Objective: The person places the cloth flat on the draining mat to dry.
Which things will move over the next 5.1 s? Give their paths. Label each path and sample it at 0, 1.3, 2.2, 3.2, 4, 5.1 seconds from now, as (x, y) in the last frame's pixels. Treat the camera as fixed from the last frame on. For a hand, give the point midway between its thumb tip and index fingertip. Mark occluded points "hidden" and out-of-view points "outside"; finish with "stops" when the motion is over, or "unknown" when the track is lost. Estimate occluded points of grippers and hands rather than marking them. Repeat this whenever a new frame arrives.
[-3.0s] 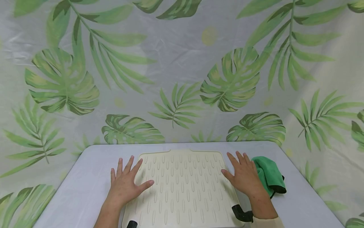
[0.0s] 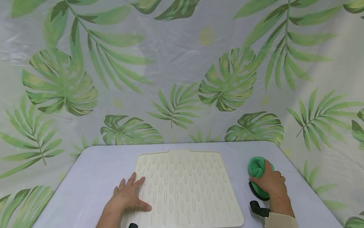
green cloth with black trim: (260, 175) (260, 176) (257, 171) (248, 165) (241, 165) (233, 166)
right hand: (259, 168) (262, 167) (258, 163) (250, 159) (243, 158) (235, 159)

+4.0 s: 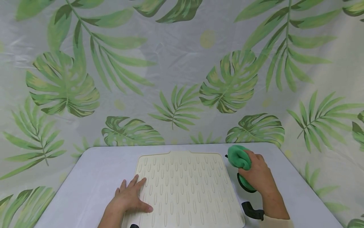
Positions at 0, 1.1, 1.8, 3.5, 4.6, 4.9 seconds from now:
green cloth with black trim: (242, 166) (235, 167) (231, 167) (220, 170) (218, 171) (216, 171)
right hand: (244, 159) (236, 161) (232, 162) (222, 164) (219, 165) (218, 165)

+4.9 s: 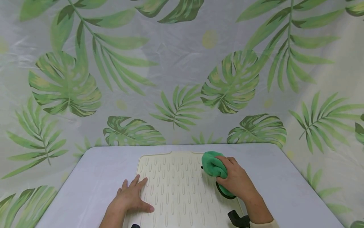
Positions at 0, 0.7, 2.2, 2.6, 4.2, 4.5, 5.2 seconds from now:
green cloth with black trim: (217, 171) (209, 174) (197, 178) (195, 177) (188, 186) stops
right hand: (219, 165) (211, 169) (201, 176) (199, 174) (192, 182) (191, 185) (191, 186)

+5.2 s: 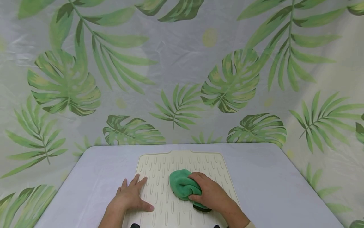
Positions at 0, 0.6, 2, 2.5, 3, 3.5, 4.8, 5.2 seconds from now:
right hand: (191, 186) (192, 184) (202, 180) (195, 187) (197, 186) (197, 182) (195, 186) (196, 186)

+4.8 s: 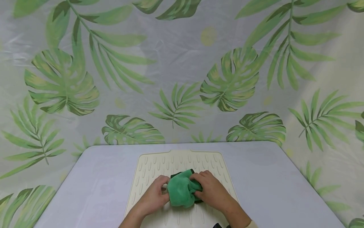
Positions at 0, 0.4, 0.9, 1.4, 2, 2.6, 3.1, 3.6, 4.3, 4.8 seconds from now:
green cloth with black trim: (184, 189) (184, 189) (184, 186) (182, 189) (182, 187) (181, 185) (181, 186) (179, 182) stops
left hand: (179, 189) (176, 187) (179, 184) (182, 185) (174, 183) (164, 172) (164, 173) (161, 170) (158, 169) (156, 169)
right hand: (194, 185) (196, 185) (194, 182) (191, 183) (192, 181) (198, 180) (201, 183) (201, 178) (205, 170) (208, 167)

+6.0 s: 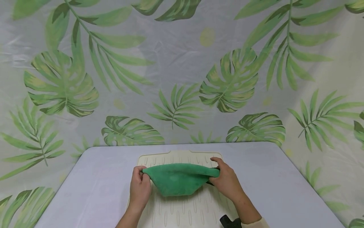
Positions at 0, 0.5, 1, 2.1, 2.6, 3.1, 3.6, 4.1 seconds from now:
green cloth with black trim: (180, 179) (179, 181) (181, 181) (182, 181) (183, 183) (182, 186) stops
left hand: (150, 169) (149, 169) (153, 169) (156, 164) (157, 163) (156, 165) (153, 163) (151, 173)
right hand: (213, 167) (214, 167) (215, 171) (212, 159) (212, 158) (212, 160) (215, 163) (218, 180)

